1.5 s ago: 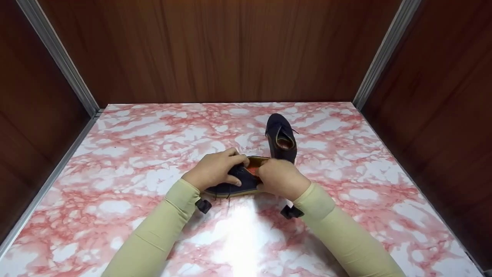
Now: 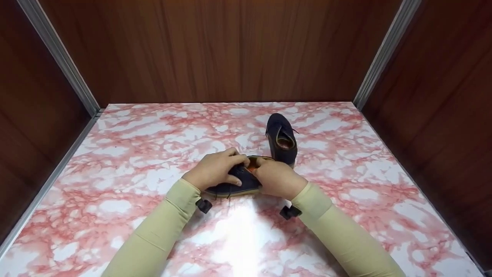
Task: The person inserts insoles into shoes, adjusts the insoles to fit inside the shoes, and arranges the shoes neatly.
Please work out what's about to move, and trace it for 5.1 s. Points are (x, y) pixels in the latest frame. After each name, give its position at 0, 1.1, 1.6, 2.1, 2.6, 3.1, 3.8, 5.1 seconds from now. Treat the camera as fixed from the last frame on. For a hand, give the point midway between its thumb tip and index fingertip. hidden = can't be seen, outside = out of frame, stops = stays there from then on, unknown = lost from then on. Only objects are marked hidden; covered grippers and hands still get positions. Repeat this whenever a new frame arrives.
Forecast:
right hand: (260, 180) (258, 176) (258, 176) (259, 178) (259, 179) (260, 179) (258, 180) (263, 170)

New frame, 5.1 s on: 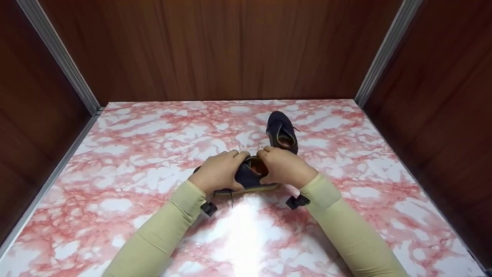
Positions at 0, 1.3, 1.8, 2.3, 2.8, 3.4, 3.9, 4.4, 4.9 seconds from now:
navy shoe with tan sole: (245, 175) (237, 171) (236, 170) (233, 167) (235, 164) (233, 162) (233, 162) (233, 160) (234, 157)
left hand: (251, 170) (247, 166) (245, 167) (240, 164) (249, 155) (251, 172) (252, 166) (250, 165) (246, 160)
right hand: (263, 168) (274, 146) (278, 144) stops

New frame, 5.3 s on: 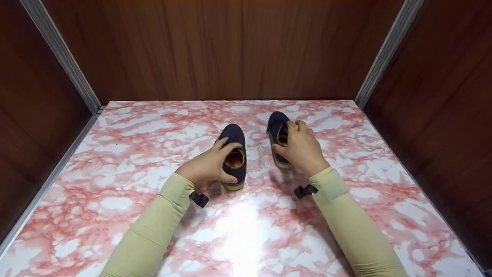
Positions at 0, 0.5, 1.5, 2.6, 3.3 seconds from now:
navy shoe with tan sole: (281, 137) (280, 138) (275, 146) (259, 153) (260, 155)
right hand: (285, 132) (286, 139) (280, 148) (264, 158) (266, 158)

